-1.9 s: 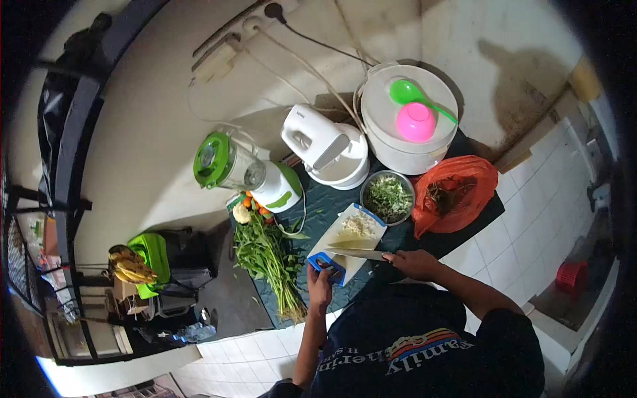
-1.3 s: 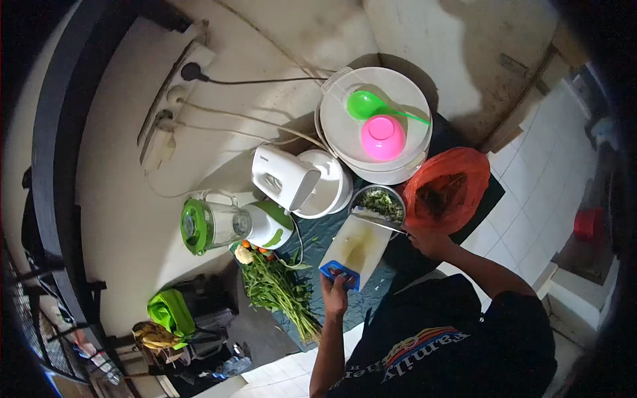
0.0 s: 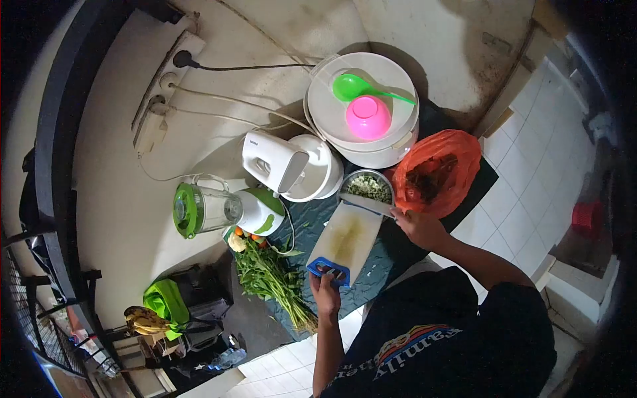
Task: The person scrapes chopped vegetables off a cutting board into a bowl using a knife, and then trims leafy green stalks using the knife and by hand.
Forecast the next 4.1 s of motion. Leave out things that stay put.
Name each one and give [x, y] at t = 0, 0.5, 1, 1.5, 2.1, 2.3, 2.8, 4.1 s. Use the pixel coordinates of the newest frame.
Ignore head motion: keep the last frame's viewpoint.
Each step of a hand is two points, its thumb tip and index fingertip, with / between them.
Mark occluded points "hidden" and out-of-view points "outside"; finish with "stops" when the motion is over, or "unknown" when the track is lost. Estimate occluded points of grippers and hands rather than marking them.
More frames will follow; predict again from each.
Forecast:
white cutting board with blue handle: [345, 242] [349, 244] [352, 242] [354, 248] [351, 248] [350, 249] [336, 271] [340, 261]
kitchen knife with black handle: [377, 207] [375, 214] [362, 235] [364, 215] [357, 214] [352, 221] [362, 240] [354, 293]
left hand: [331, 275]/[322, 262] [335, 273]/[327, 261] [340, 273]/[331, 259] [343, 281]/[334, 270] [345, 281]/[334, 271] [343, 284]/[333, 272] [324, 294]/[324, 290] [288, 308]/[285, 302]
right hand: [401, 225]/[396, 212] [397, 232]/[392, 218] [390, 245]/[385, 231] [387, 233]/[383, 219] [378, 229]/[374, 217] [381, 235]/[376, 224] [395, 253]/[386, 240] [383, 305]/[375, 294]

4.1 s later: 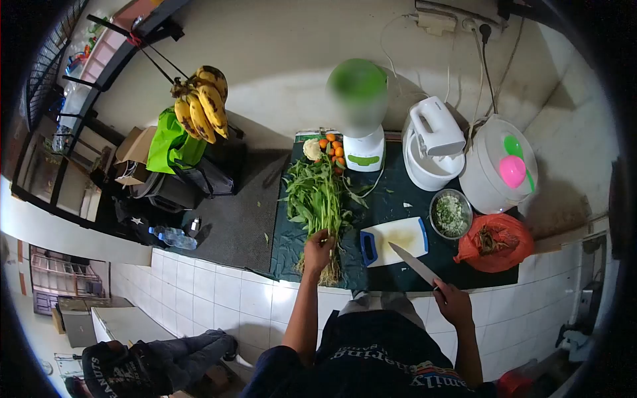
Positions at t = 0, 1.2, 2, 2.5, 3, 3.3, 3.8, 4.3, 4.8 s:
kitchen knife with black handle: [420, 269] [414, 265] [413, 247] [379, 244] [406, 215] [422, 216] [438, 203] [397, 221] [401, 218]
leafy green stalk: hidden [358, 240] [356, 249] [343, 255] [370, 232] [390, 237] [387, 233] [388, 242] [393, 238]
left hand: [332, 239]/[329, 232] [368, 252]/[371, 247] [372, 257]/[369, 252] [357, 258]/[354, 256] [384, 256]/[382, 241] [400, 245]/[403, 231] [388, 238]/[386, 230] [391, 245]/[391, 233] [389, 245]/[392, 234]
right hand: [436, 293]/[438, 280] [411, 296]/[416, 300] [410, 278]/[422, 271] [399, 271]/[407, 258] [420, 247]/[428, 236] [431, 247]/[439, 236] [450, 225]/[444, 233] [415, 244]/[407, 231] [423, 242]/[411, 227]

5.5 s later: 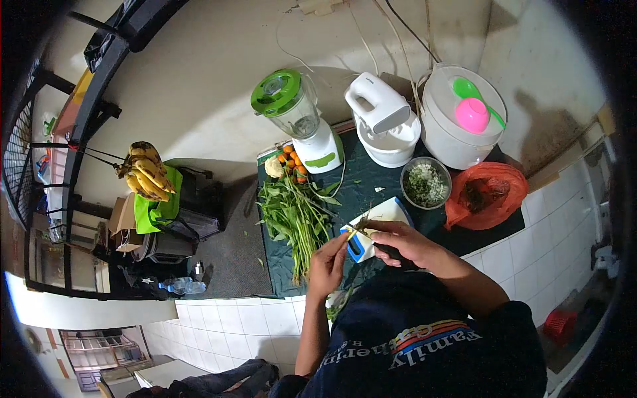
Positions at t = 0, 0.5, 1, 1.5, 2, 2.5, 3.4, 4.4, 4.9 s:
kitchen knife with black handle: [344, 220] [345, 221] [343, 218] [462, 197] [484, 192] [421, 219] [386, 226] [397, 225] [397, 225]
leafy green stalk: [346, 239] [343, 238] [341, 237] [345, 230] [343, 231] [329, 238] [329, 235] [342, 239] [343, 241]
left hand: [345, 246]/[347, 233] [337, 248]/[344, 231] [339, 251]/[346, 232] [340, 244]/[342, 227] [336, 233]/[337, 226] [307, 238]/[305, 229] [320, 233]/[318, 225] [345, 244]/[343, 240] [350, 244]/[346, 239]
right hand: [374, 235]/[359, 231] [370, 231]/[359, 236] [370, 234]/[364, 231] [467, 198]/[459, 199] [485, 200]/[474, 201] [434, 233]/[439, 212] [399, 229]/[398, 222] [352, 242]/[354, 239] [349, 217]/[350, 216]

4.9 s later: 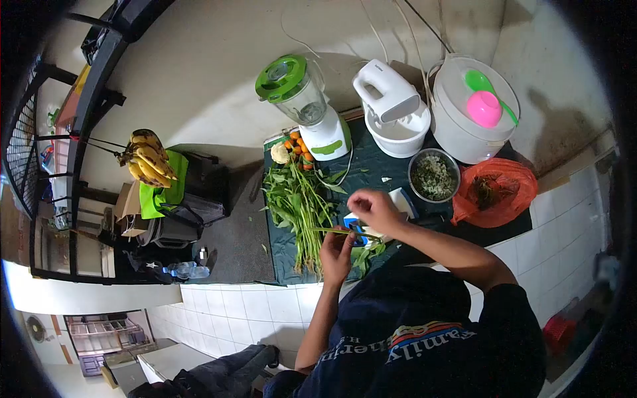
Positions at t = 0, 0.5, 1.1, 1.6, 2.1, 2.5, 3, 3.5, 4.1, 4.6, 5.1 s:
leafy green stalk: [345, 232] [326, 218] [348, 227] [338, 230] [337, 227] [335, 234] [330, 232] [312, 229] [325, 233] [329, 228] [313, 217]
left hand: [352, 235]/[348, 230] [325, 222]/[315, 205] [354, 235]/[349, 228] [339, 230]/[339, 225] [335, 229]/[336, 222] [333, 234]/[336, 229] [331, 235]/[334, 229] [311, 232]/[314, 221] [335, 237]/[330, 226] [347, 235]/[337, 227] [323, 229]/[316, 217]
right hand: [352, 208]/[354, 206] [356, 196]/[353, 190] [358, 237]/[359, 233] [361, 203]/[362, 203] [353, 236]/[351, 230] [349, 241]/[352, 236] [351, 225]/[352, 221] [351, 231]/[351, 232] [352, 239]/[351, 236] [354, 237]/[355, 231] [361, 189]/[360, 187]

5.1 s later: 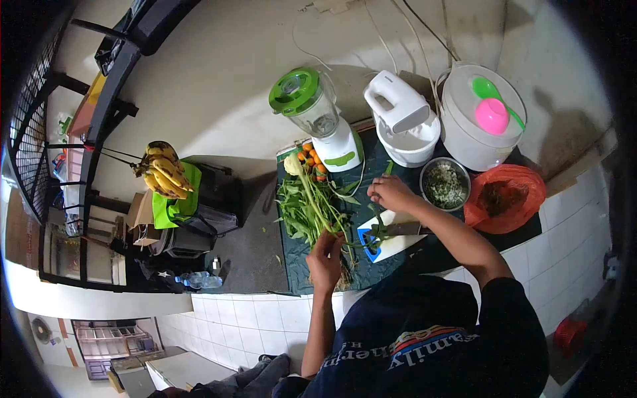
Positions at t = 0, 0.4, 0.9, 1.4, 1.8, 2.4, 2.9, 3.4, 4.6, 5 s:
leafy green stalk: [328, 228] [341, 228] [349, 238] [332, 239] [322, 241] [324, 243] [317, 240] [327, 241] [347, 238] [344, 234]
left hand: [339, 240]/[332, 228] [345, 242]/[339, 227] [357, 250]/[343, 232] [344, 250]/[333, 236] [342, 247]/[332, 234] [346, 248]/[337, 235] [335, 247]/[332, 235] [335, 251]/[327, 236] [360, 252]/[342, 236] [358, 251]/[340, 235]
right hand: [375, 200]/[373, 198] [364, 249]/[364, 243] [362, 255]/[365, 249] [368, 196]/[372, 196] [356, 251]/[357, 249] [363, 254]/[363, 250] [376, 236]/[377, 231] [362, 257]/[359, 253] [368, 257]/[372, 252] [370, 249]/[370, 244]

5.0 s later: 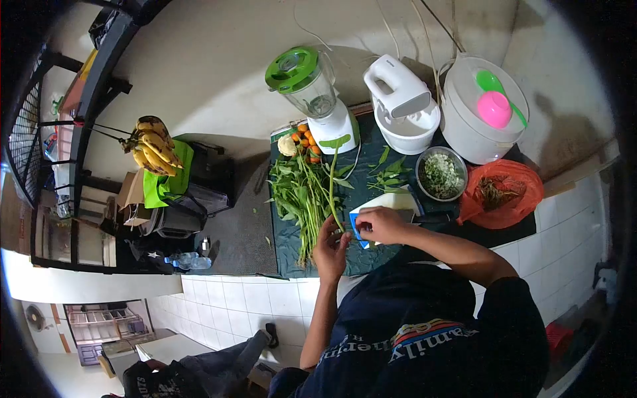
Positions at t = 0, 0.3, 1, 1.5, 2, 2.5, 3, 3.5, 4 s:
leafy green stalk: [335, 217] [329, 215] [323, 220] [307, 235] [307, 233] [311, 232] [318, 233] [318, 230] [312, 237]
left hand: [350, 235]/[331, 218] [343, 233]/[328, 219] [341, 231]/[333, 224] [340, 235]/[331, 228] [346, 235]/[337, 228] [327, 234]/[318, 220] [319, 235]/[311, 218] [334, 233]/[322, 218] [332, 232]/[321, 226]
right hand: [362, 234]/[362, 229] [364, 189]/[361, 186] [359, 241]/[357, 240] [355, 247]/[356, 248] [361, 244]/[363, 241] [369, 190]/[370, 189] [351, 231]/[348, 230] [355, 233]/[354, 233] [350, 242]/[352, 231]

